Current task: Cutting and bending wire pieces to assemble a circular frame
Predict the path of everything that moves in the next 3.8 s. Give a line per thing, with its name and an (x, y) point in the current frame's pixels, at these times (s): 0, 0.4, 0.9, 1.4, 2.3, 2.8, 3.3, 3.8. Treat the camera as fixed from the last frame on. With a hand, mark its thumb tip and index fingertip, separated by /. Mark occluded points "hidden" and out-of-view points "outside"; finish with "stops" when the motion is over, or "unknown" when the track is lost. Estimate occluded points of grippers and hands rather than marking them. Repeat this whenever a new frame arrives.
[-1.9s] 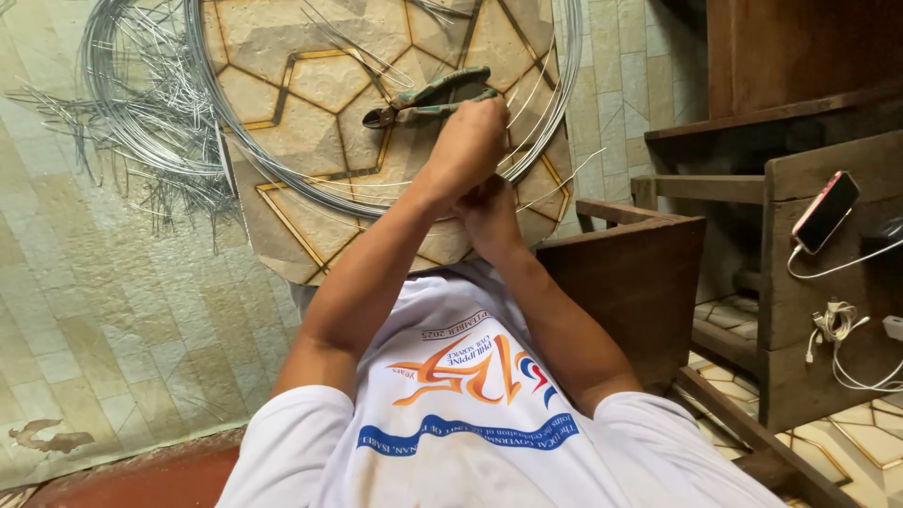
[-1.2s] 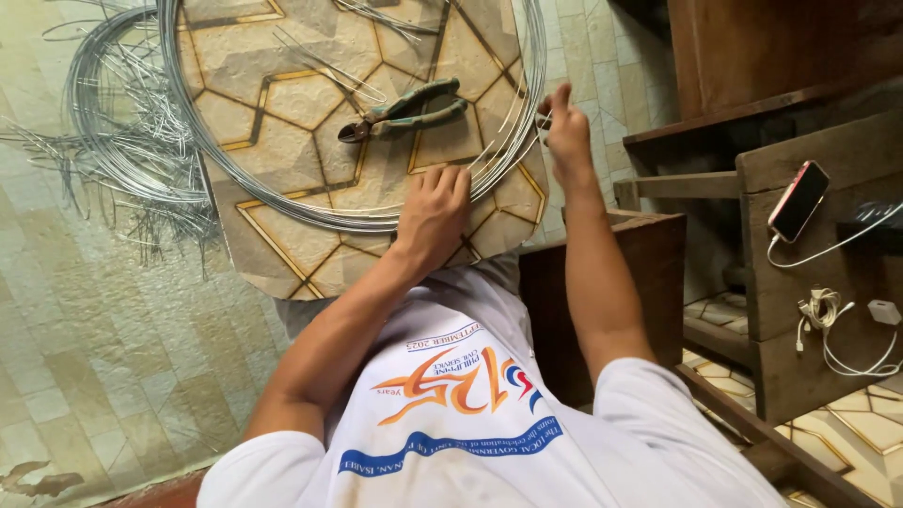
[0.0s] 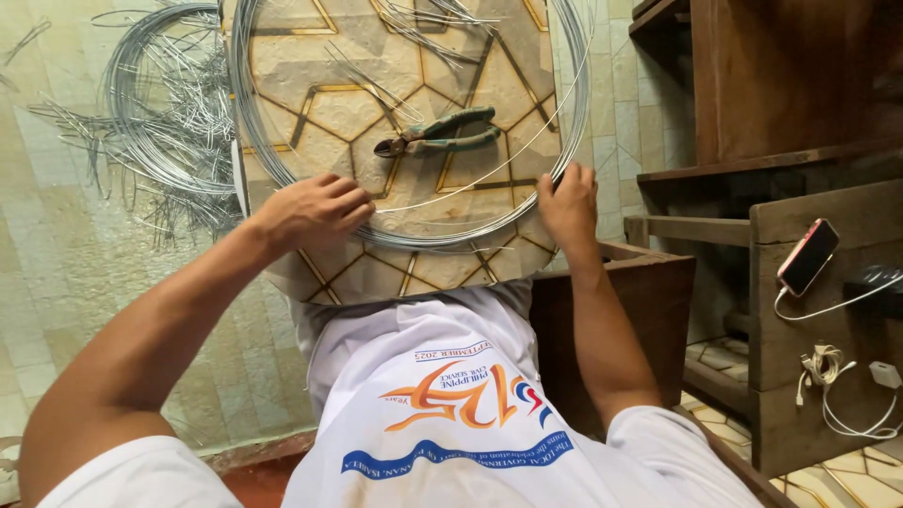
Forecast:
green-handled cutting pliers: (435, 137) (435, 137) (435, 137) (435, 140) (478, 189) (497, 193) (486, 224) (475, 221)
large coil of steel wire: (409, 82) (405, 80) (398, 82) (393, 87) (390, 88) (386, 96) (385, 98) (382, 91)
left hand: (371, 212)/(357, 213) (324, 190)/(316, 190) (315, 165)/(318, 169) (395, 179)/(405, 172) (410, 168)/(413, 169) (416, 171)/(417, 174) (407, 164)/(410, 169) (410, 166)/(411, 171)
right hand: (544, 178)/(561, 176) (502, 221)/(521, 187) (483, 216)/(501, 200) (470, 161)/(464, 107) (484, 206)/(506, 197) (520, 215)/(511, 221) (515, 242)/(507, 254) (496, 238)/(489, 251)

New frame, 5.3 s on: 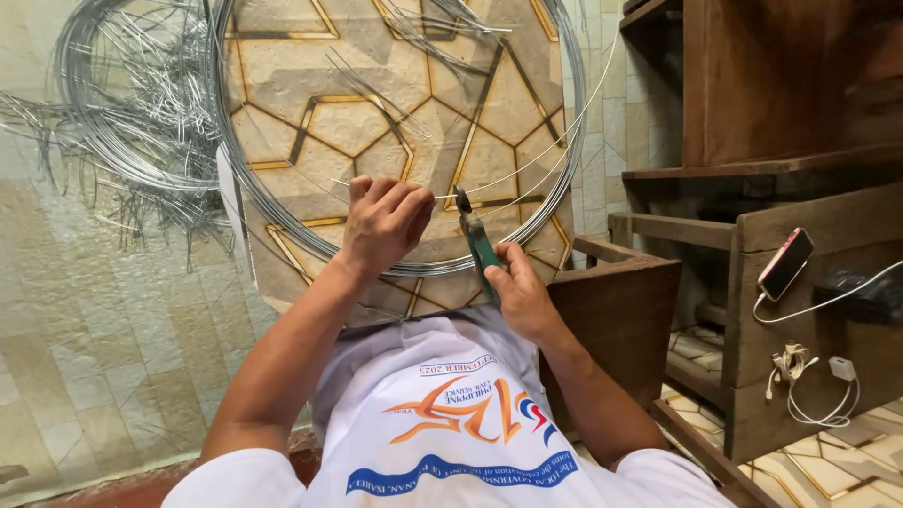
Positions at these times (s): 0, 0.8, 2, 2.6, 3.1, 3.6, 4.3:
left hand: (431, 196)/(431, 198) (432, 201)/(433, 198) (432, 188)/(434, 192) (430, 187)/(432, 190) (427, 198)/(465, 170) (437, 203)/(478, 190) (424, 209)/(461, 200)
right hand: (489, 270)/(486, 261) (459, 269)/(478, 248) (463, 256)/(479, 259) (467, 250)/(482, 260) (461, 251)/(483, 261) (463, 254)/(486, 262) (490, 280)/(506, 248)

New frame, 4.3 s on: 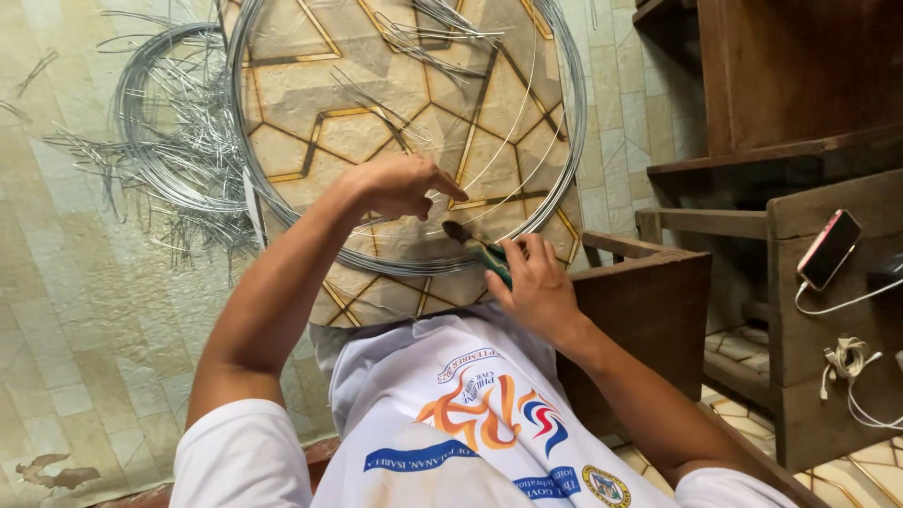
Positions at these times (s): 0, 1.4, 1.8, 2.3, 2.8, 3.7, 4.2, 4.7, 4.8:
green-handled cutting pliers: (487, 251) (482, 271) stops
large coil of steel wire: (405, 110) (413, 117) (411, 121) (404, 123) (395, 119) stops
small bunch of short wire pieces: (378, 107) (412, 145) (348, 101) (378, 167) (406, 168) (409, 172) (406, 173) stops
left hand: (424, 210)/(460, 200) (427, 150)/(429, 149) (343, 89)/(353, 92) (365, 159)/(374, 154) (405, 175)/(406, 158) (402, 176)/(407, 164) (393, 173)/(401, 165) (404, 179)/(407, 168) (405, 179)/(411, 171)
right hand: (490, 275)/(504, 243) (488, 197)/(482, 187) (483, 198)/(484, 187) (453, 192)/(454, 186) (444, 191)/(462, 189) (435, 191)/(452, 189) (439, 193)/(451, 169) (452, 190)/(449, 189) (453, 189)/(449, 187)

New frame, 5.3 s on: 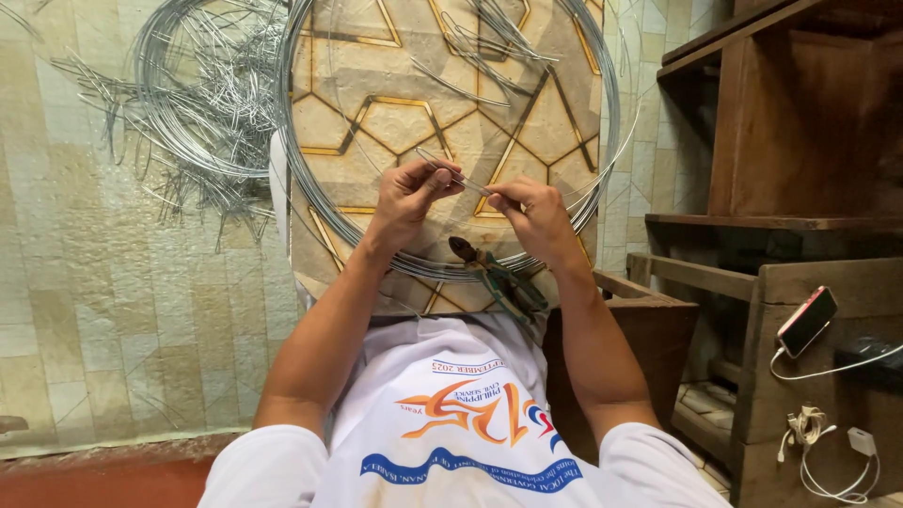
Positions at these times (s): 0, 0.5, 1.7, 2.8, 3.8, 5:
small bunch of short wire pieces: (451, 174) (442, 166) (440, 175) (431, 172) (436, 175) (506, 113)
left hand: (447, 171)/(456, 166) (446, 169)/(454, 159) (467, 191)/(467, 180) (452, 183)/(453, 179) (454, 183)/(454, 180) (517, 119)/(525, 108)
right hand: (490, 198)/(482, 191) (486, 195)/(481, 189) (489, 198)/(486, 206) (505, 198)/(502, 198) (515, 200)/(509, 196) (505, 202)/(504, 208)

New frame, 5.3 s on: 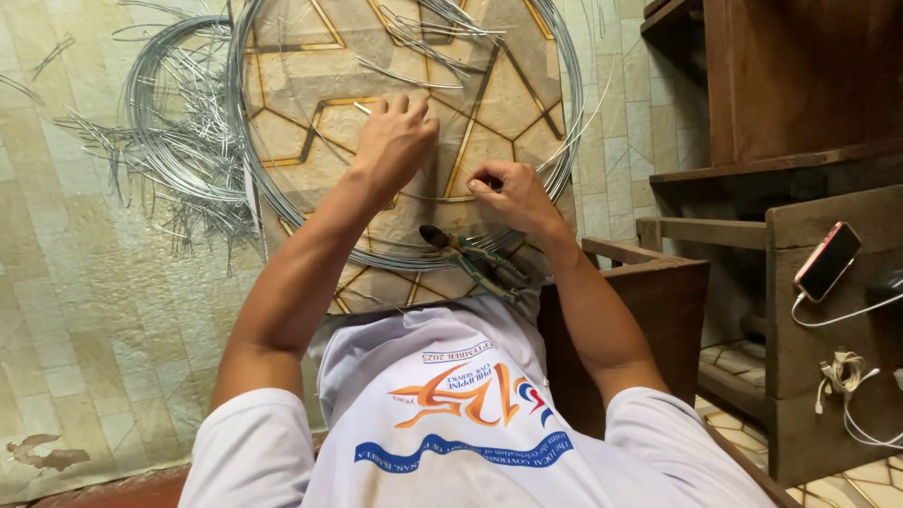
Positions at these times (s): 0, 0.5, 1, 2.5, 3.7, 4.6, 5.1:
green-handled cutting pliers: (476, 258) (476, 258) (476, 258) (476, 258) (476, 258) (480, 263) (645, 98)
small bunch of short wire pieces: (384, 120) (406, 133) stops
left hand: (423, 133)/(426, 123) (463, 186)/(469, 184) (465, 187)/(466, 180) (520, 134)/(514, 138) (519, 151)/(522, 146) (508, 151)/(506, 149) (494, 204)/(497, 192)
right hand: (471, 184)/(469, 188) (470, 187)/(471, 166) (451, 182)/(480, 167) (473, 183)/(485, 189) (466, 189)/(469, 179) (475, 285)/(484, 250) (590, 109)/(614, 123)

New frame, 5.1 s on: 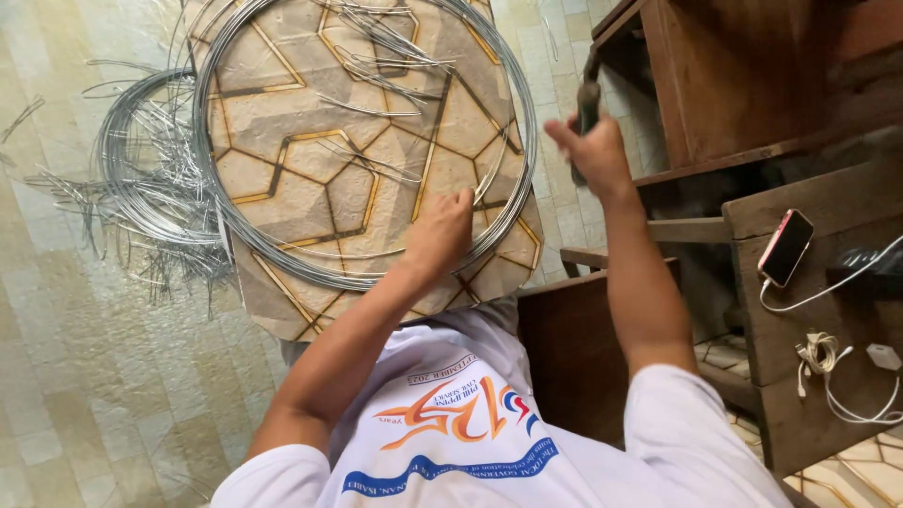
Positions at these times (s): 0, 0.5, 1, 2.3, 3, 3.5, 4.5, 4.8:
green-handled cutting pliers: (587, 110) (538, 53) (569, 126) (471, 273) (468, 262) (466, 261) (473, 257) (474, 255)
large coil of steel wire: (364, 134) (368, 126) (386, 97) (362, 131) stops
left hand: (463, 221)/(464, 210) (476, 234)/(475, 218) (400, 247)/(397, 240) (383, 226)/(384, 219) (391, 235)/(392, 233) (390, 235)/(393, 232) (430, 240)/(455, 211) (434, 237)/(465, 219)
right hand: (538, 124)/(562, 135) (515, 81)/(526, 71) (536, 142)/(542, 136) (456, 305)/(451, 281) (451, 291)/(455, 279) (450, 289)/(455, 281) (455, 286)/(458, 268) (461, 281)/(463, 266)

